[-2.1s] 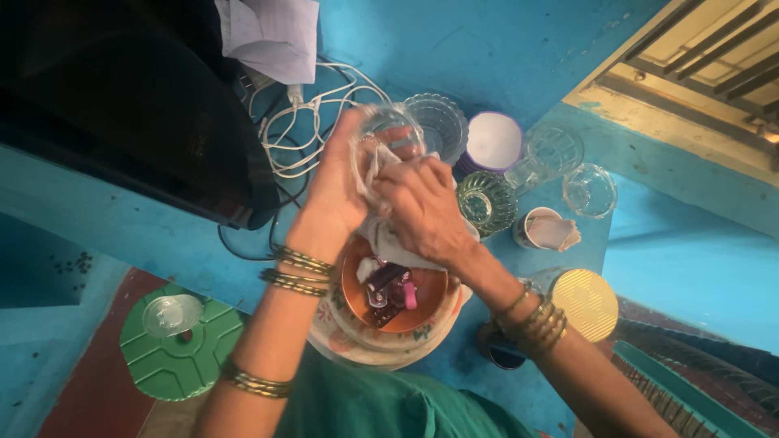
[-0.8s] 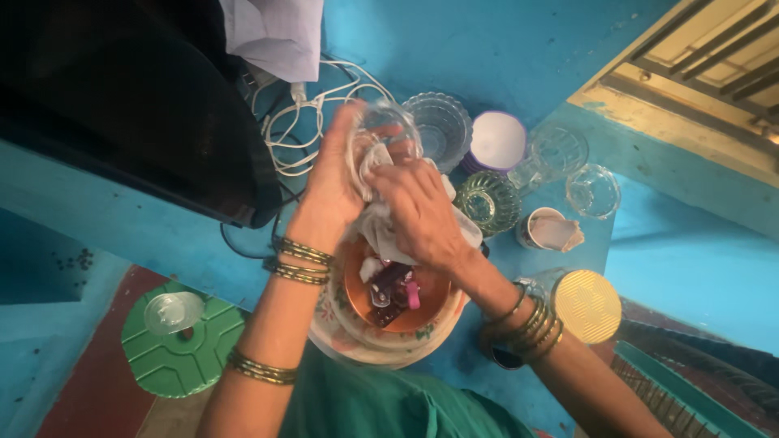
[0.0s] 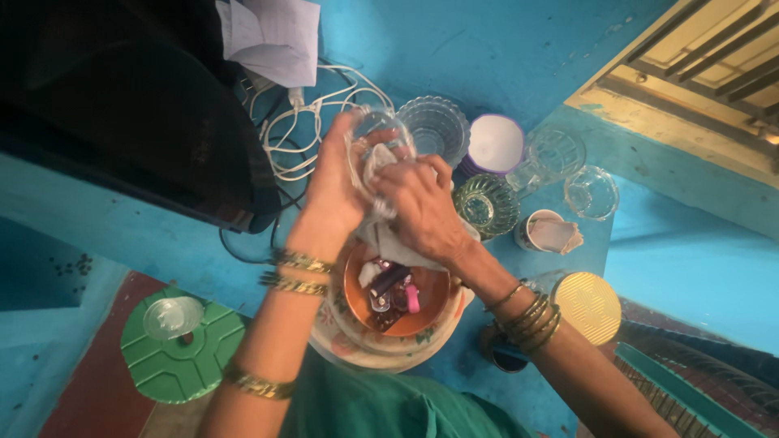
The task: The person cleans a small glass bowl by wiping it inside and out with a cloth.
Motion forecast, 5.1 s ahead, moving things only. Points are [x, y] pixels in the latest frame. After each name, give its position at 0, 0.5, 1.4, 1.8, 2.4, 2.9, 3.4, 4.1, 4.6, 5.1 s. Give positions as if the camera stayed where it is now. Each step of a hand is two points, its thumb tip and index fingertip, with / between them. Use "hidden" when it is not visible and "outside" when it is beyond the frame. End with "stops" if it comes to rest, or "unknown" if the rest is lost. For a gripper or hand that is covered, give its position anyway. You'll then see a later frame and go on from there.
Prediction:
small clear glass bowl: [381, 153] [379, 141] [390, 149] [397, 149] [397, 155] [382, 154] [400, 147] [408, 134] [410, 136] [377, 158]
light grey cloth: [392, 225] [400, 219] [421, 227] [404, 216] [394, 222] [400, 230] [417, 218] [420, 227] [422, 230] [398, 244]
left hand: [342, 111]/[390, 137] [347, 111]/[393, 132] [368, 111]/[390, 126] [360, 108]/[394, 125] [368, 115]/[400, 135] [359, 114]/[388, 117] [389, 119]/[388, 151] [389, 137]/[398, 160] [390, 133]/[396, 170] [343, 145]/[375, 141]
right hand: [383, 213]/[372, 183] [393, 201]/[376, 173] [392, 201]/[391, 168] [390, 208]/[388, 159] [388, 234]/[377, 158] [417, 209]/[400, 174] [456, 153]/[447, 129] [419, 131]/[418, 115] [421, 132]/[415, 117] [395, 192]/[382, 143]

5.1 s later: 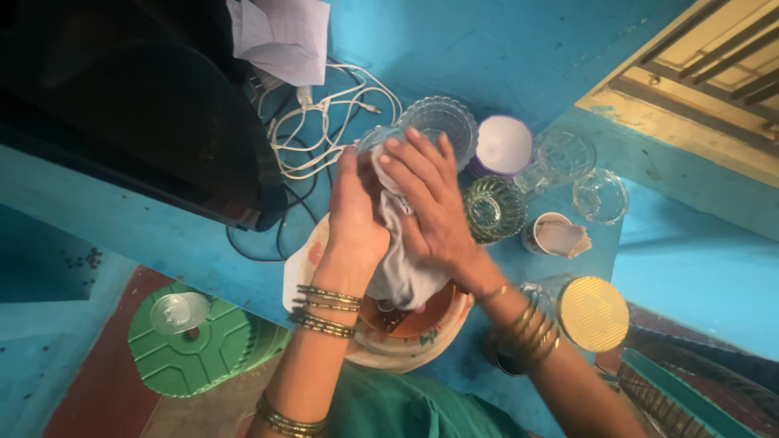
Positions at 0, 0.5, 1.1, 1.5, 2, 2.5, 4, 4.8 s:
small clear glass bowl: [382, 161] [385, 149] [384, 146] [385, 154] [396, 146] [386, 149] [405, 159] [412, 160]
light grey cloth: [404, 249] [400, 244] [402, 207] [406, 222] [413, 245] [411, 249] [424, 240] [427, 244]
left hand: [347, 147]/[380, 143] [340, 122]/[383, 133] [346, 134]/[361, 152] [346, 145]/[371, 160] [369, 125]/[404, 133] [351, 136]/[384, 139] [357, 108]/[370, 140] [360, 125]/[377, 139]
right hand: [402, 196]/[389, 148] [382, 195]/[368, 161] [426, 133]/[418, 115] [415, 156]/[413, 104] [397, 145]/[395, 121] [398, 183]/[390, 148] [431, 124]/[405, 124] [462, 129]/[435, 129]

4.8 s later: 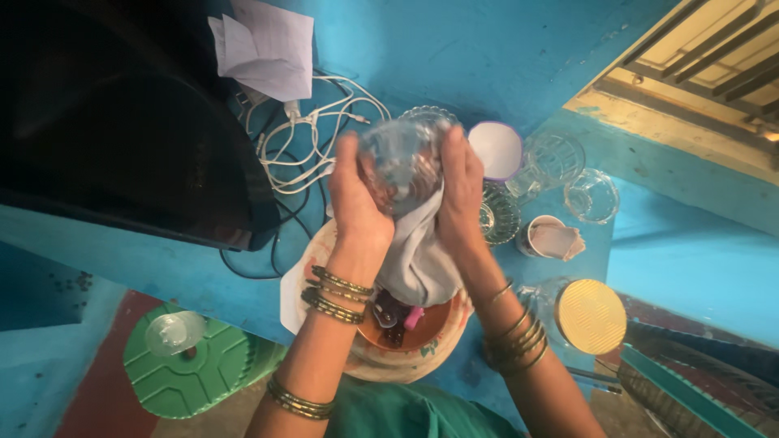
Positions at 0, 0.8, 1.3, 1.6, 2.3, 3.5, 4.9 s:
small clear glass bowl: [400, 167] [408, 182] [378, 160] [391, 154] [385, 172] [390, 159] [384, 146]
light grey cloth: [419, 249] [425, 244] [407, 244] [411, 260] [414, 242] [389, 246] [487, 212]
left hand: [348, 135]/[365, 148] [373, 122]/[383, 165] [324, 127]/[361, 140] [349, 122]/[387, 136] [356, 119]/[385, 132] [360, 100]/[397, 117] [345, 93]/[391, 105]
right hand: [446, 135]/[422, 136] [429, 139]/[428, 172] [434, 146]/[406, 158] [413, 171]/[416, 163] [373, 238]/[378, 195] [370, 226]/[379, 178] [651, 109]/[644, 82]

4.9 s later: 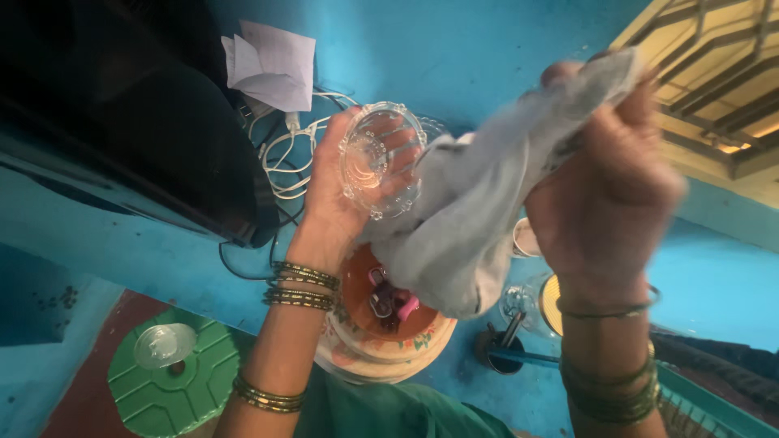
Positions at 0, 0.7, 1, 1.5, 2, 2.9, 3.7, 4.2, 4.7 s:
small clear glass bowl: [382, 159] [379, 202] [391, 212] [361, 212] [362, 183] [394, 160] [394, 153] [398, 174] [420, 179]
light grey cloth: [475, 207] [450, 237] [459, 245] [437, 247] [446, 231] [411, 224] [392, 250] [390, 239] [424, 249]
left hand: [348, 112]/[389, 124] [359, 133]/[420, 145] [383, 145]/[430, 165] [368, 159]/[410, 188] [356, 128]/[396, 152] [361, 123]/[400, 132] [372, 117]/[404, 128] [379, 132]/[408, 151] [394, 139]/[400, 170]
right hand: [600, 117]/[593, 96] [461, 140]/[457, 125] [486, 129]/[484, 131] [449, 151]/[447, 152] [495, 186]/[467, 180] [399, 198]/[400, 181] [392, 192]/[388, 166] [370, 230]/[382, 210] [456, 137]/[439, 147]

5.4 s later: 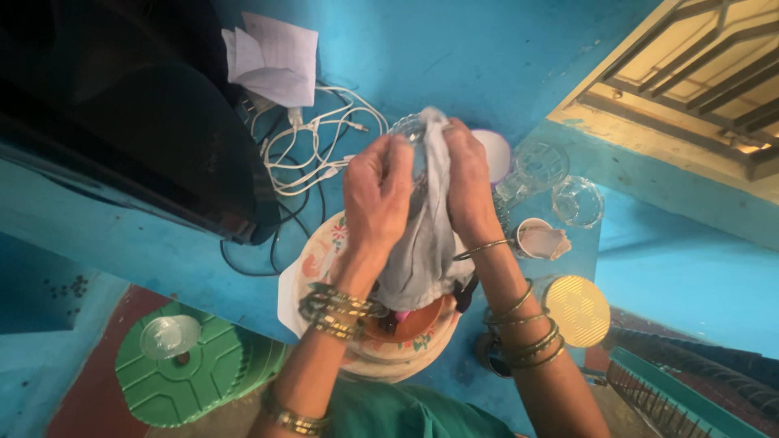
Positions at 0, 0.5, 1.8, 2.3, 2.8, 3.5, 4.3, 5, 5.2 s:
small clear glass bowl: [416, 164] [414, 162] [414, 156] [401, 145] [400, 144] [412, 148] [404, 148] [398, 148] [402, 141]
light grey cloth: [422, 231] [424, 247] [424, 228] [418, 247] [412, 263] [425, 217] [402, 268] [404, 245] [416, 214]
left hand: [399, 132]/[404, 170] [415, 136]/[412, 172] [386, 125]/[403, 159] [392, 146]/[412, 161] [383, 136]/[411, 146] [393, 131]/[410, 153] [388, 121]/[408, 124] [350, 128]/[375, 142] [347, 123]/[373, 126]
right hand: [450, 125]/[424, 130] [419, 119]/[419, 153] [428, 107]/[402, 124] [413, 113]/[406, 103] [402, 136]/[402, 108] [422, 112]/[399, 120] [386, 155]/[394, 122] [414, 174]/[411, 127] [446, 143]/[459, 103]

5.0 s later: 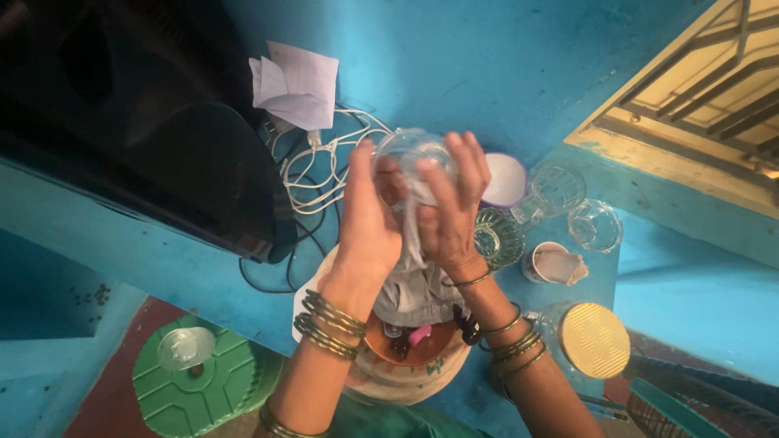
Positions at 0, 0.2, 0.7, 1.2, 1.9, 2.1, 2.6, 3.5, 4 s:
small clear glass bowl: [411, 170] [416, 164] [406, 181] [388, 191] [406, 169] [403, 182] [404, 171] [406, 184] [384, 182]
light grey cloth: [416, 268] [428, 236] [419, 249] [426, 250] [401, 273] [407, 246] [403, 268] [394, 265] [394, 270]
left hand: [365, 151]/[389, 164] [362, 146]/[388, 149] [367, 142]/[396, 150] [351, 151]/[391, 165] [400, 152]/[412, 144] [384, 145]/[413, 154] [383, 145]/[415, 154] [388, 137]/[411, 158] [350, 132]/[395, 154]
right hand: [427, 198]/[424, 153] [458, 167]/[471, 128] [459, 158]/[440, 173] [461, 150]/[446, 130] [409, 209]/[429, 161] [398, 236]/[388, 209] [400, 216]/[401, 199] [380, 240]/[398, 186] [403, 282]/[409, 234]

